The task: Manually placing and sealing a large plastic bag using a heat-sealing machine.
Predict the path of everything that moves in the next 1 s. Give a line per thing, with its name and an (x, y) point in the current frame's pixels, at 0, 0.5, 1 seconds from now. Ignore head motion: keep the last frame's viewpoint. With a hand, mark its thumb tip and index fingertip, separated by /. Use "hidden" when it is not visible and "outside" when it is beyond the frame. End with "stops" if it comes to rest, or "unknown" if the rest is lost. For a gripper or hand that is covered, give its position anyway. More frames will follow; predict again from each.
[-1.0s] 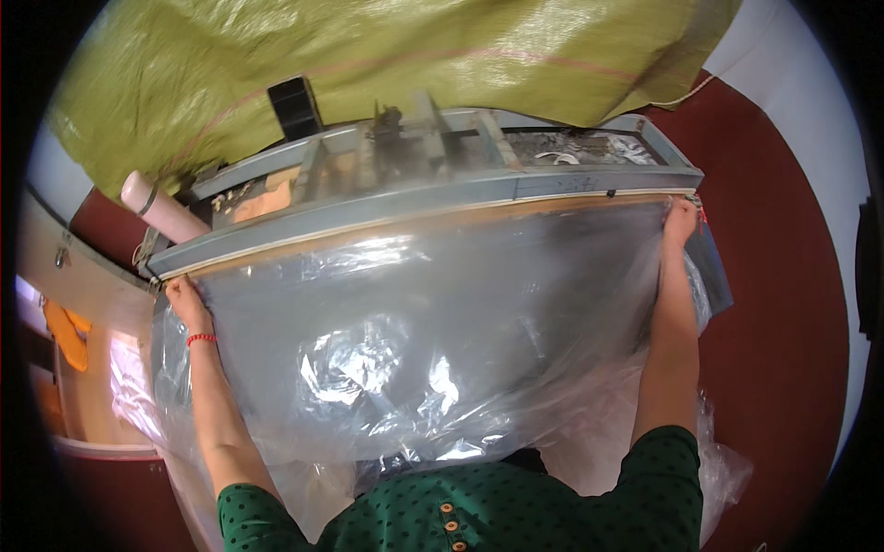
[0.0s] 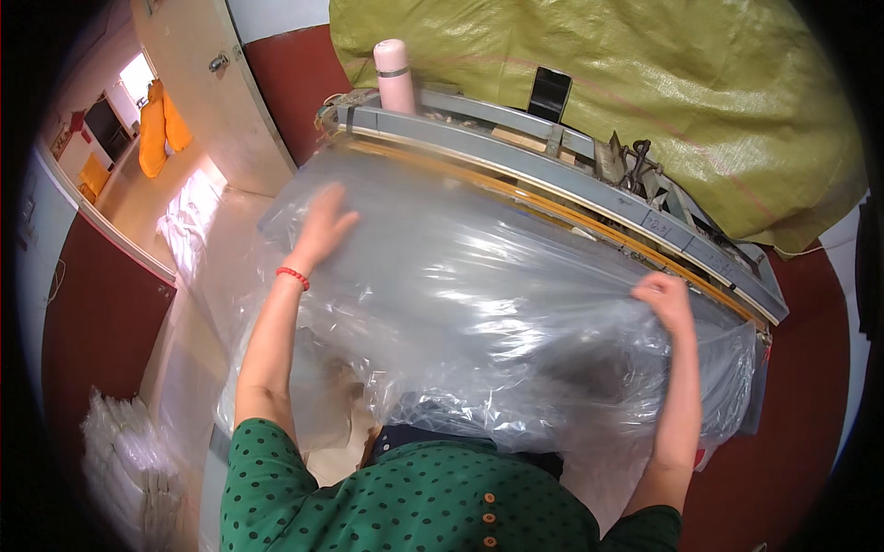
large clear plastic bag: (470, 324) (487, 363) (501, 365)
left hand: (351, 214)/(341, 193) (471, 290)/(472, 259) (466, 239)/(461, 236)
right hand: (639, 295)/(642, 296) (740, 384)/(738, 389) (757, 394)/(755, 393)

